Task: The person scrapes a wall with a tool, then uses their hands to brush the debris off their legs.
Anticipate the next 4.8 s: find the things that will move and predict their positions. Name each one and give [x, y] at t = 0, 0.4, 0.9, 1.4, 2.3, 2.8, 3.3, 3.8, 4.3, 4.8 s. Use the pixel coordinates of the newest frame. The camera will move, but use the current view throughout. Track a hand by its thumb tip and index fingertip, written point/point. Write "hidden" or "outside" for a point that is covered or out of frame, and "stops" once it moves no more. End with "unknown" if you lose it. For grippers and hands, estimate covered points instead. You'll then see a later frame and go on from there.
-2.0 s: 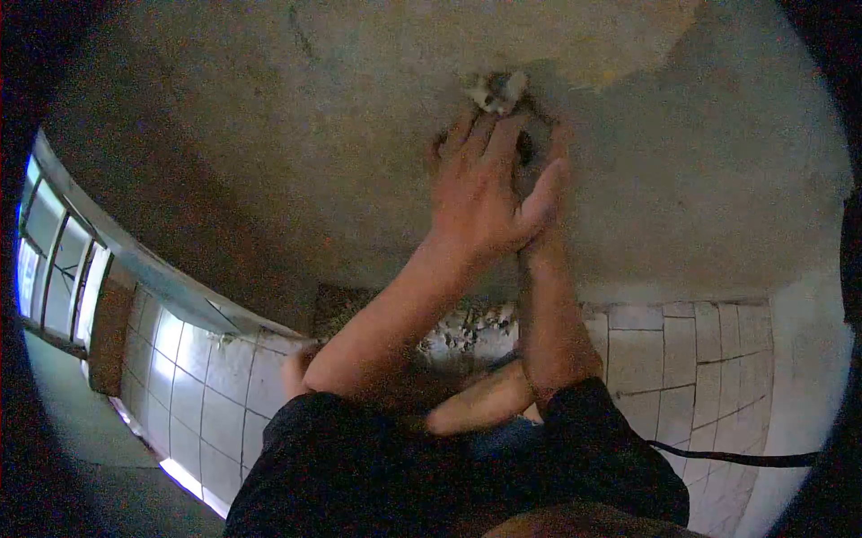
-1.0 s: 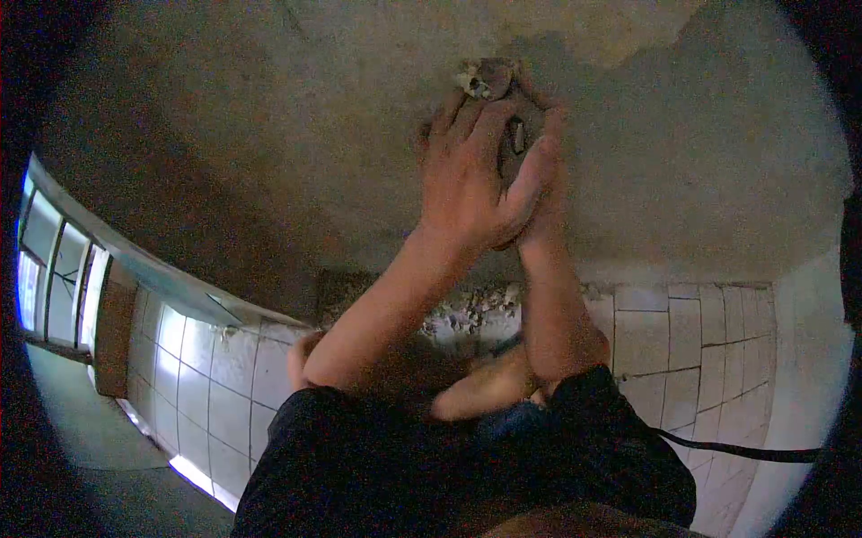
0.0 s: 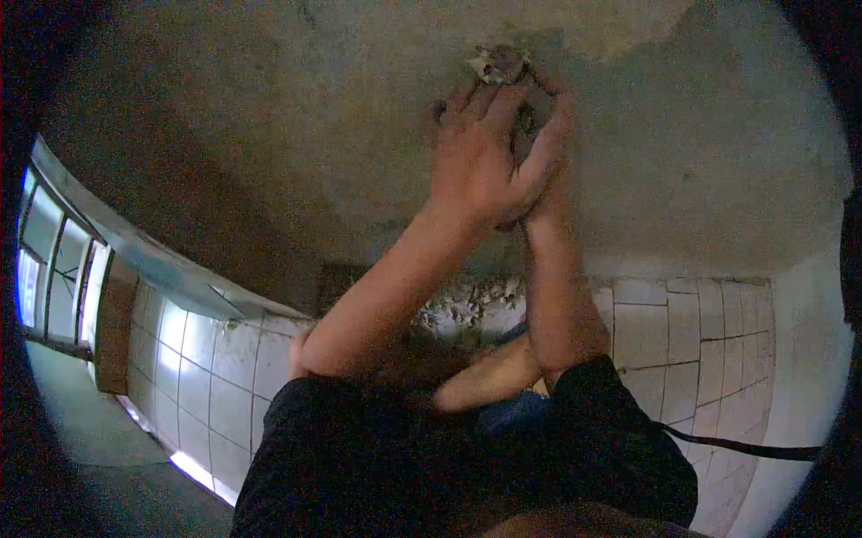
paint scraper with wooden handle: [519, 126] [523, 115] [491, 102] [488, 269] [504, 120] [499, 103] [510, 146] [504, 123] [507, 136] [513, 149]
left hand: [555, 133]/[525, 89] [567, 122]/[537, 81] [531, 110]/[493, 67] [423, 278]/[418, 268] [533, 116]/[520, 77] [539, 94]/[532, 66] [534, 151]/[516, 108] [536, 130]/[531, 80] [536, 134]/[533, 86] [519, 169]/[509, 119]
right hand: [527, 109]/[529, 80] [498, 132]/[496, 105] [468, 122]/[462, 104] [493, 270]/[492, 251] [534, 110]/[503, 104] [530, 85]/[498, 85] [523, 133]/[505, 108] [521, 110]/[491, 92] [521, 120]/[500, 99] [528, 160]/[519, 139]

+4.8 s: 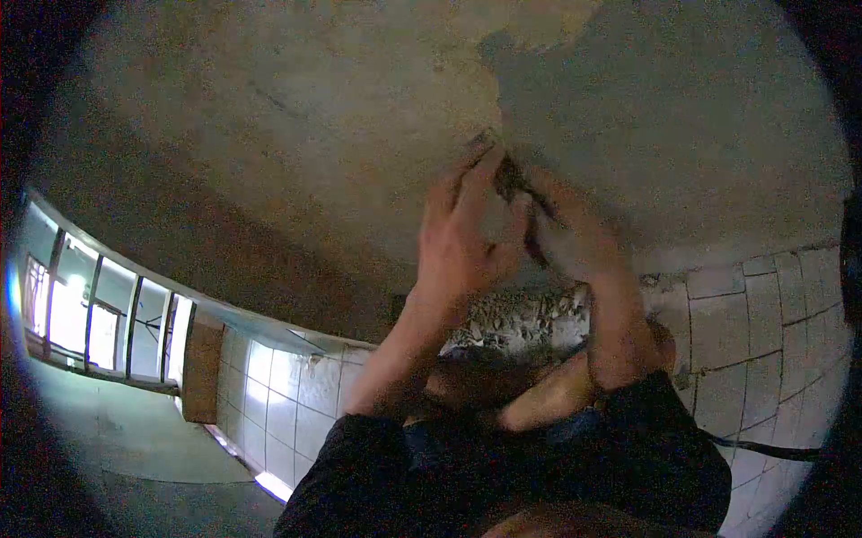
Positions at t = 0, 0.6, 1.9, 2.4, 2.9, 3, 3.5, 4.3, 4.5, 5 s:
paint scraper with wooden handle: [512, 183] [517, 219] [532, 275] [534, 271] [520, 272] [521, 273] [520, 268] [519, 243] [520, 243] [514, 232]
left hand: [517, 206]/[493, 157] [420, 358]/[409, 332] [533, 293]/[515, 259] [531, 288]/[518, 258] [522, 279]/[510, 252] [523, 278]/[512, 249] [521, 279]/[514, 251] [528, 252]/[518, 215] [529, 257]/[518, 219] [528, 240]/[516, 201]
right hand: [532, 190]/[525, 165] [518, 239]/[535, 219] [542, 272]/[531, 272] [548, 264]/[541, 263] [519, 284]/[523, 260] [517, 295]/[519, 268] [517, 285]/[520, 263] [527, 247]/[518, 222] [520, 248]/[523, 221] [516, 238]/[499, 220]

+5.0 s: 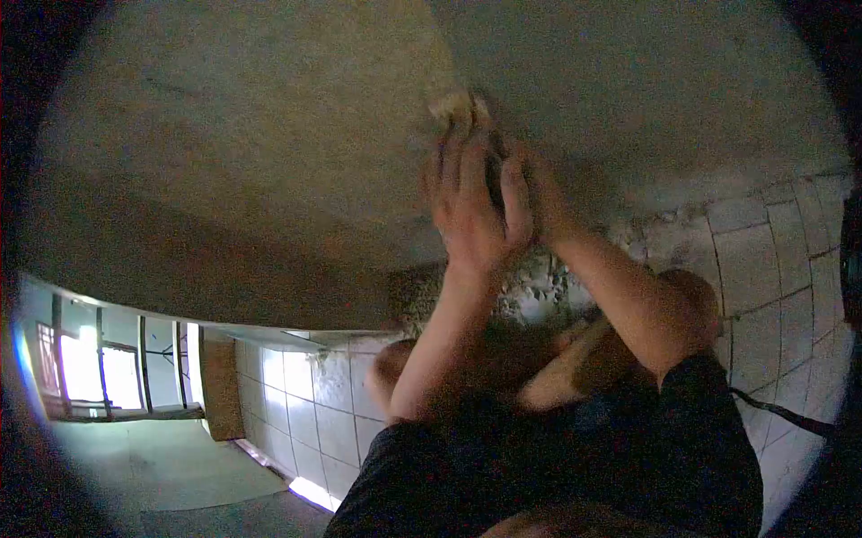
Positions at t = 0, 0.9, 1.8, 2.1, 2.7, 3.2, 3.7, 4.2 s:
paint scraper with wooden handle: [489, 159] [480, 165] [479, 156] [501, 232] [538, 245] [542, 271] [567, 253] [563, 263]
left hand: [507, 163]/[479, 113] [499, 163]/[474, 118] [507, 156]/[477, 103] [489, 241]/[472, 221] [702, 520]/[738, 478] outside outside outside
right hand: [496, 168]/[471, 151] [471, 187]/[457, 175] [483, 187]/[478, 175] [517, 223]/[515, 210] [539, 254]/[550, 242] [537, 292]/[550, 267] [553, 269]/[564, 247] [548, 280]/[566, 251]

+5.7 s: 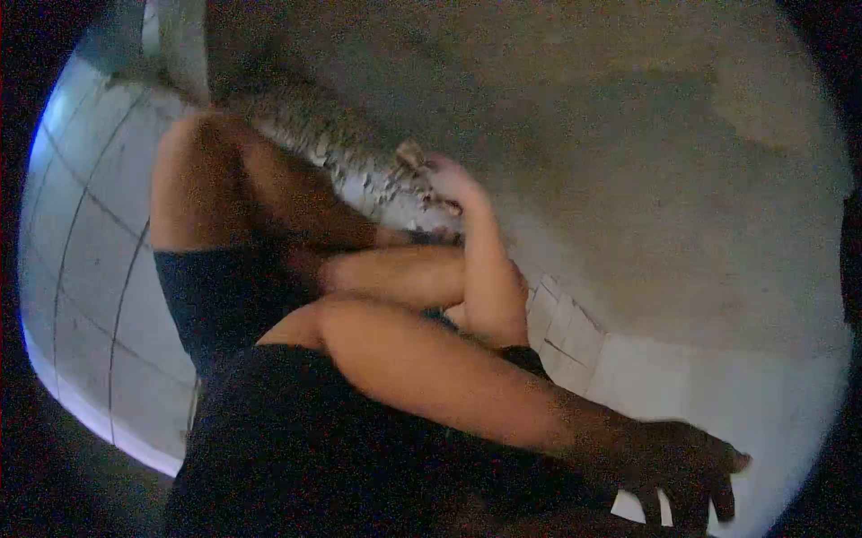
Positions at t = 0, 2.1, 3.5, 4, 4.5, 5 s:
paint scraper with wooden handle: [426, 167] [598, 105] [635, 101] [641, 97] [630, 99] [617, 89]
left hand: [639, 396]/[651, 386] [612, 117]/[619, 84] [643, 117]/[651, 87] [649, 116]/[659, 84] [635, 118]/[649, 84] [648, 119]/[657, 86]

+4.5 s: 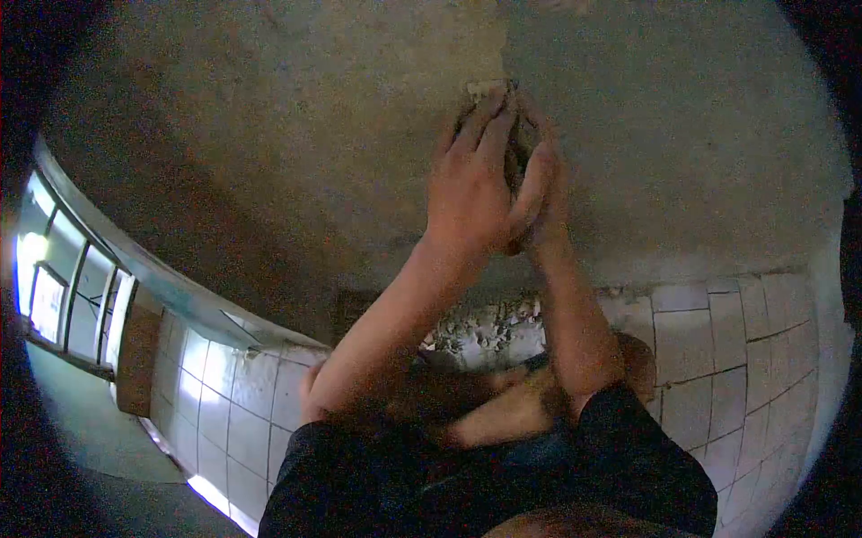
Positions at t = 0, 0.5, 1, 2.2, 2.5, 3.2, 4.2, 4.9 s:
paint scraper with wooden handle: [510, 151] [506, 145] [512, 131] [514, 145] [520, 246] [520, 264] [551, 359] [518, 344]
left hand: [536, 159]/[506, 108] [539, 147]/[508, 103] [548, 123]/[512, 85] [551, 139]/[508, 101] [445, 261]/[417, 252] [408, 397]/[400, 371] [456, 470]/[463, 443] [509, 343]/[506, 326]

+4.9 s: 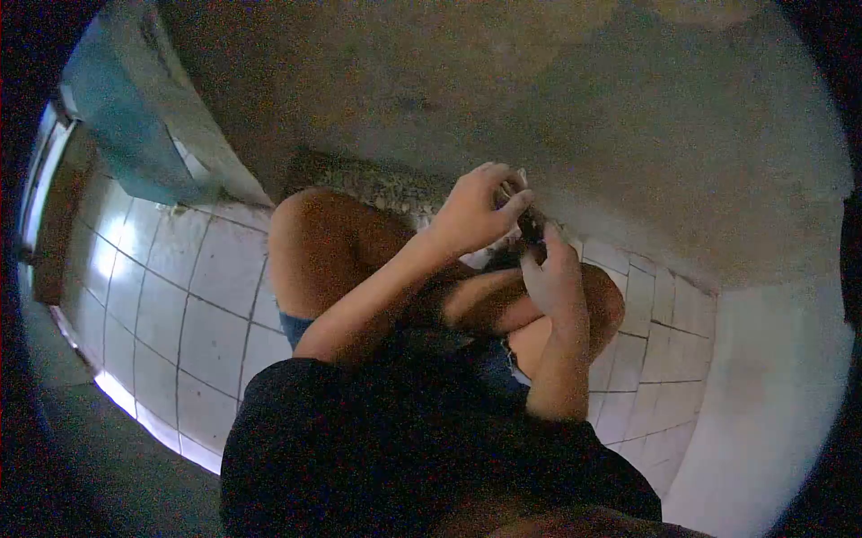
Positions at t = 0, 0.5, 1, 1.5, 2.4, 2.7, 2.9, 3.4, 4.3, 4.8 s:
paint scraper with wooden handle: [521, 210] [479, 224] [467, 236] [496, 235] [503, 228] [507, 198] [509, 178] [514, 106] [503, 120] [498, 122]
left hand: [524, 202]/[518, 190] [471, 231]/[471, 213] [462, 155]/[451, 140] [497, 158]/[491, 157] [472, 159]/[470, 147] [519, 209]/[504, 179] [510, 183]/[492, 154] [492, 120]/[487, 111] [490, 140]/[485, 130] [492, 149]/[478, 127]
right hand: [519, 252]/[529, 222] [482, 237]/[482, 217] [486, 260]/[486, 252] [512, 257]/[515, 250] [506, 248]/[511, 228] [519, 228]/[516, 197] [516, 200]/[505, 164] [515, 120]/[517, 106] [499, 128]/[499, 118] [501, 130]/[499, 120]

